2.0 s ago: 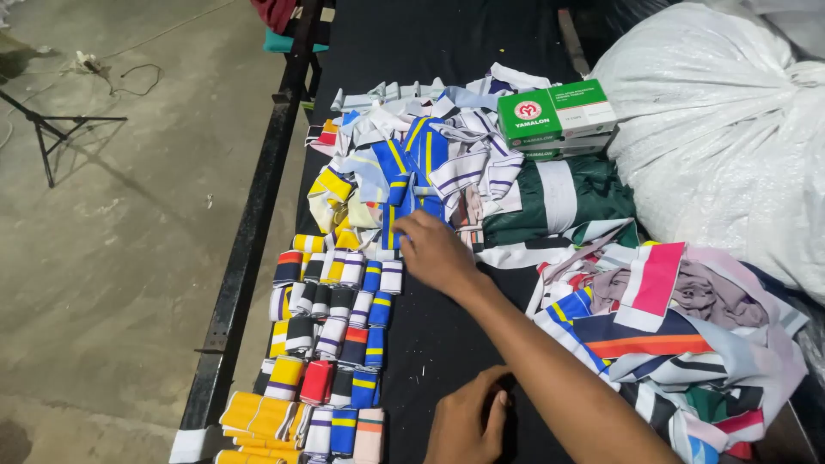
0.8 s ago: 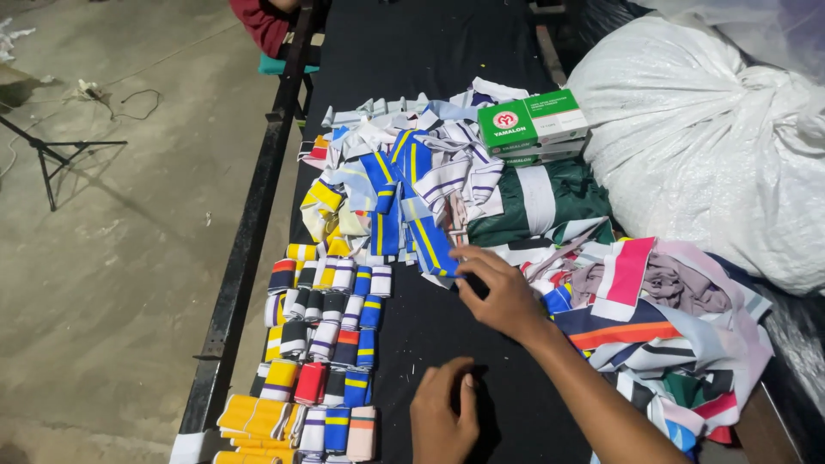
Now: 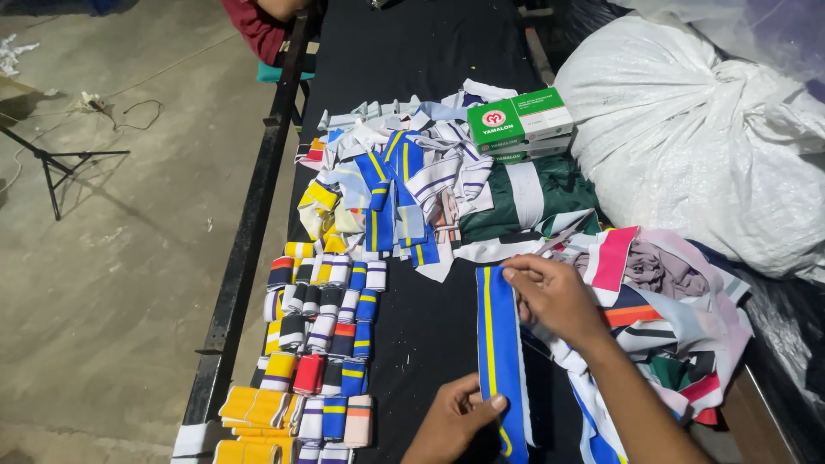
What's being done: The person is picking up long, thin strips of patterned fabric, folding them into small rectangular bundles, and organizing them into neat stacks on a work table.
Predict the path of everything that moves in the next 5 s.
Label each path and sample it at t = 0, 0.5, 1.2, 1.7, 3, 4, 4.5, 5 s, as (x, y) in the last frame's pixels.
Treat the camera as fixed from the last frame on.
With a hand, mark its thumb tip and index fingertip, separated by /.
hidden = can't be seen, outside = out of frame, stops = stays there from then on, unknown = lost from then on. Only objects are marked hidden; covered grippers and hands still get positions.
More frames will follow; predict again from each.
blue fabric strip with yellow stripe: (500, 358) (482, 341) (490, 301) (486, 313) (495, 302) (501, 317) stops
left hand: (505, 398)/(516, 385) (478, 364)/(484, 352) (483, 379)/(489, 364) (488, 400)/(511, 422) (491, 429)/(492, 408) (479, 394)/(480, 383) (477, 394)/(485, 379) (486, 417)/(493, 385)
right hand: (506, 274)/(497, 273) (494, 413)/(486, 395) (522, 352)/(502, 337) (513, 436)/(498, 422) (504, 422)/(498, 413) (513, 396)/(510, 375) (517, 388)/(515, 380) (509, 415)/(506, 404)

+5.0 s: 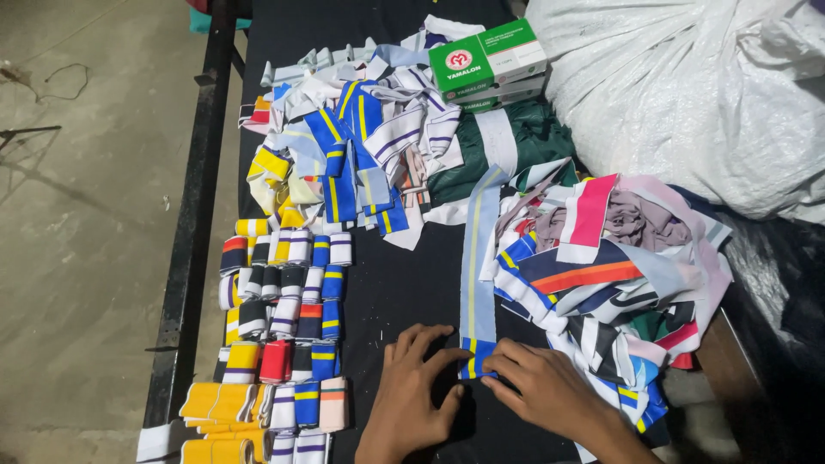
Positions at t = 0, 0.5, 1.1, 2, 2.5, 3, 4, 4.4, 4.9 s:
blue fabric strip with yellow stripe: (477, 284) (476, 294) (475, 305) stops
left hand: (462, 388)/(468, 353) (475, 389)/(475, 378) (470, 372)/(475, 365) (454, 360)/(455, 353) (457, 358)/(461, 352) (451, 391)/(473, 355) (459, 355)/(452, 348) (456, 353)/(454, 334) (461, 355)/(460, 335)
right hand: (487, 381)/(484, 369) (488, 389)/(485, 382) (490, 376)/(488, 367) (496, 374)/(487, 358) (488, 396)/(489, 379) (488, 384)/(486, 375) (498, 349)/(496, 328) (500, 343)/(496, 322) (498, 341)/(495, 328)

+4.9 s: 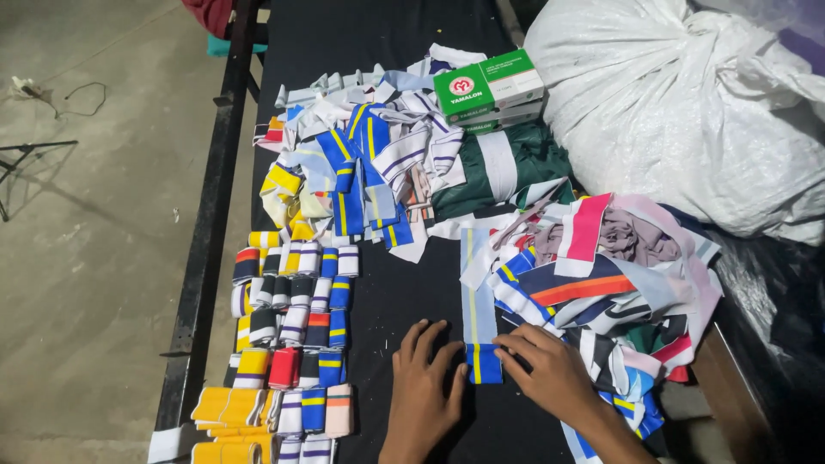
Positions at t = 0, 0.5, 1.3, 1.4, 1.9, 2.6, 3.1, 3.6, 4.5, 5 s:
blue fabric strip with yellow stripe: (480, 316) (478, 316) (478, 308) (477, 309) (477, 323) (476, 331) stops
left hand: (463, 365)/(462, 345) (461, 367)/(467, 335) (468, 365)/(475, 354) (466, 366)/(475, 353) (470, 384)/(476, 373) (479, 377)/(472, 369) (472, 377)/(462, 364) (470, 376)/(450, 397) (472, 369)/(465, 358) (474, 373)/(474, 367)
right hand: (499, 352)/(495, 340) (498, 357)/(492, 341) (484, 389)/(480, 378) (485, 386)/(480, 374) (487, 387)/(485, 385) (489, 370)/(484, 368) (484, 368)/(479, 359) (494, 366)/(487, 358) (483, 375)/(477, 348) (486, 378)/(480, 362)

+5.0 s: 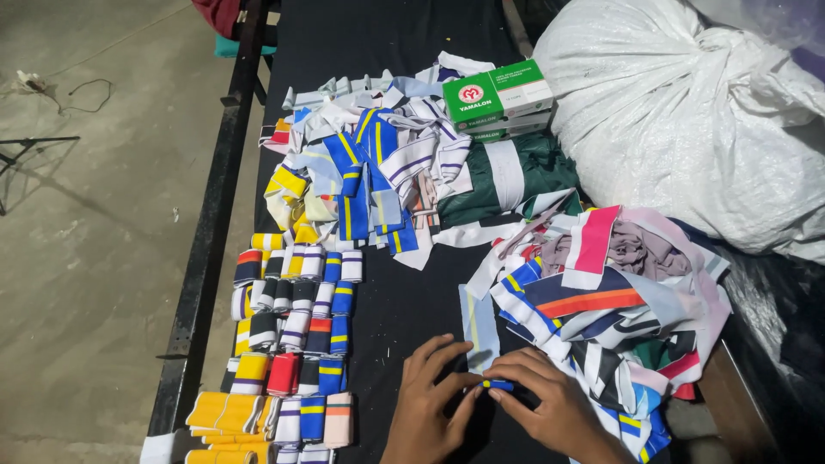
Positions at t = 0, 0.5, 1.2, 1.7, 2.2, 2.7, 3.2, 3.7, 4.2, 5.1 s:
left hand: (480, 386)/(480, 379) (484, 391)/(481, 388) (462, 372)/(457, 359) (470, 387)/(461, 381) (468, 394)/(463, 391) (470, 395)/(464, 392) (488, 422)/(492, 374) (469, 380)/(459, 342) (455, 372)/(456, 353) (481, 404)/(485, 370)
right hand: (491, 391)/(485, 374) (492, 396)/(486, 385) (505, 377)/(501, 340) (510, 382)/(496, 358) (516, 393)/(503, 372) (497, 414)/(490, 396) (501, 393)/(495, 384) (500, 381)/(495, 348) (516, 371)/(507, 342) (499, 392)/(492, 385)

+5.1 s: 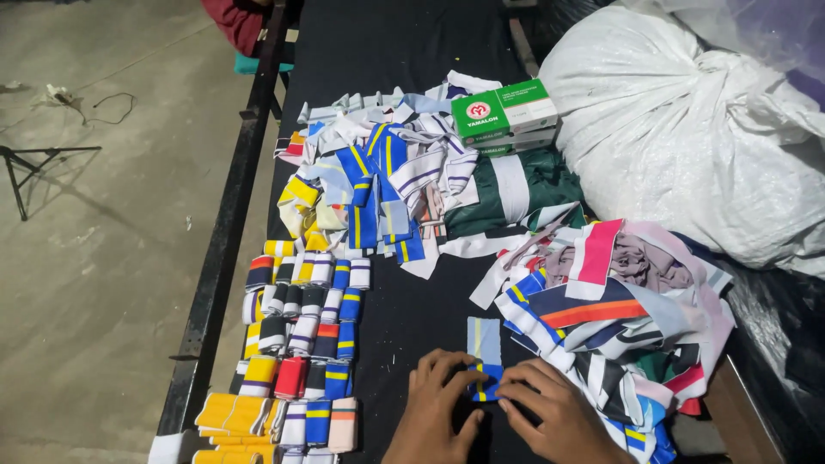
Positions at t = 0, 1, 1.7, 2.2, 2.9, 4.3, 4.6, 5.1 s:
blue fabric strip with yellow stripe: (485, 363) (485, 369) (488, 364) (485, 377) (489, 387) (498, 383) (433, 297) (347, 268)
left hand: (483, 410)/(487, 377) (465, 381)/(465, 356) (456, 370)/(459, 352) (475, 384)/(473, 363) (485, 393)/(478, 385) (497, 401)/(494, 393) (457, 371)/(458, 362) (456, 365)/(456, 350)
right hand: (501, 399)/(494, 393) (497, 408)/(483, 379) (514, 376)/(515, 341) (496, 390)/(490, 380) (497, 395)/(488, 368) (513, 392)/(506, 384) (444, 298)/(438, 281) (354, 266)/(344, 253)

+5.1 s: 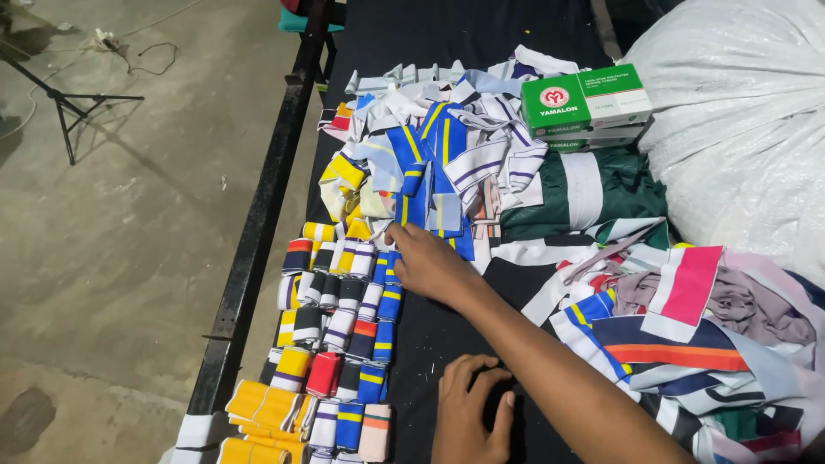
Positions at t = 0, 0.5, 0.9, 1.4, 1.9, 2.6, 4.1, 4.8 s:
blue fabric strip with yellow stripe: (446, 202) (445, 205) (451, 240) (508, 380) (528, 426) (522, 394) (520, 355) (522, 376)
left hand: (509, 393)/(509, 375) (504, 391)/(508, 386) (497, 385)/(496, 376) (497, 399)/(504, 393) (512, 399)/(508, 395) (524, 423)/(513, 417) (521, 419)/(523, 408) (528, 436)/(521, 420)
right hand: (398, 263)/(389, 246) (452, 230)/(453, 219) (480, 300)/(474, 290) outside (531, 409)/(517, 400) (515, 347)/(508, 345) (539, 457)/(542, 448) outside

